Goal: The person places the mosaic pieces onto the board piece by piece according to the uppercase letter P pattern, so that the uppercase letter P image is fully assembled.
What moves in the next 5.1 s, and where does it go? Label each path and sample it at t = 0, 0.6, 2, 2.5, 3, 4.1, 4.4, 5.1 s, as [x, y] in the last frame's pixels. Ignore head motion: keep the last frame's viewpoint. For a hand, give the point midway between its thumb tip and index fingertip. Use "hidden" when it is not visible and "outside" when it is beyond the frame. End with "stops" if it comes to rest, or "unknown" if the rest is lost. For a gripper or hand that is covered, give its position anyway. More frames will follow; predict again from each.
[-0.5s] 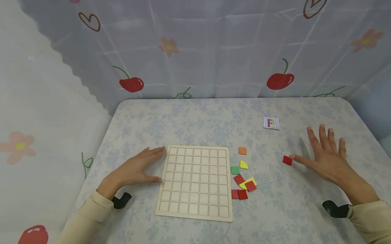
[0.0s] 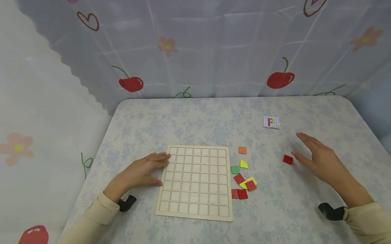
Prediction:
yellow quarter-circle tile: [244, 164] [244, 164] [215, 159] [204, 160] stops
orange square tile: [243, 150] [243, 150] [243, 150] [243, 150] [243, 150] [242, 151] [241, 151] [226, 153]
right hand: [296, 144] [263, 163] [214, 160] [204, 162] [204, 164] [246, 152] [244, 153] [228, 155]

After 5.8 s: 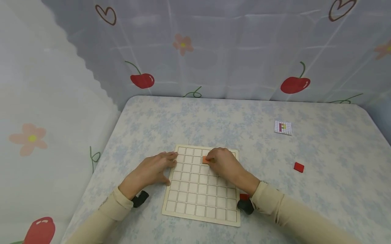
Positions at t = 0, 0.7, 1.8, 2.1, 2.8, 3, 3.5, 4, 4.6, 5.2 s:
red square tile: [299, 167] [299, 167] [299, 167] [298, 167] [287, 163] [276, 159] [228, 155] [200, 162] [196, 161] [195, 161]
right hand: [207, 162] [207, 165] [302, 168] [301, 169] [288, 165] [278, 161] [229, 157] [201, 163] [197, 164] [198, 167]

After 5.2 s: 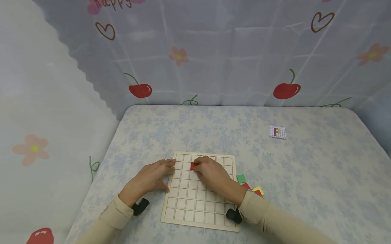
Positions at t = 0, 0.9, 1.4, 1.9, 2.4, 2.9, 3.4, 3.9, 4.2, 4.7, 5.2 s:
red square tile: [257, 196] [257, 196] [257, 196] [245, 186] [203, 175] [192, 174] stops
red square tile: [249, 204] [249, 204] [249, 204] [249, 204] [249, 204] [249, 204] [249, 204] [249, 204] [249, 204] [248, 204] [232, 197]
right hand: [196, 171] [250, 182] [259, 198] [247, 189] [205, 177] [194, 176] [193, 183] [222, 192] [245, 200] [248, 206] [232, 200]

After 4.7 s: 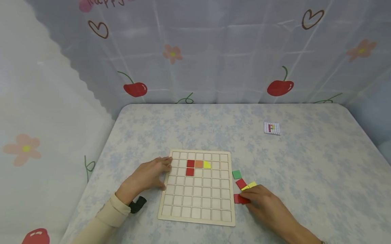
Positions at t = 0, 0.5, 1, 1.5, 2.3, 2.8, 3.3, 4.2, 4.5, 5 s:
red square tile: [244, 199] [229, 193] [192, 182] [187, 180] stops
pinkish-red square tile: [236, 199] [236, 199] [236, 199] [236, 199] [236, 199] [238, 199] [227, 195] [187, 190] stops
right hand: [244, 201] [228, 195] [194, 186] [189, 185] [225, 191] [241, 201] [230, 198] [189, 193] [190, 193] [226, 185]

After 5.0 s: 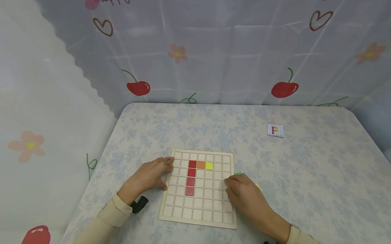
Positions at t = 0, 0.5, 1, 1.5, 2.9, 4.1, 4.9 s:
red square tile: [244, 185] [244, 185] [242, 183] [233, 183] [187, 201] stops
green square tile: [238, 174] [238, 174] [238, 174] [238, 174] [238, 174] [240, 171] [202, 182]
right hand: [228, 186] [244, 187] [243, 186] [235, 187] [191, 208] [243, 172] [205, 185]

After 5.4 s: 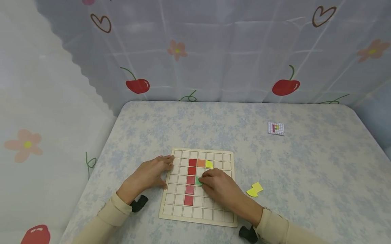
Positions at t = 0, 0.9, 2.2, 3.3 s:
yellow quarter-circle tile: [252, 192] [252, 194] [210, 182] [208, 182]
right hand: [203, 183] [250, 197] [211, 183] [252, 185]

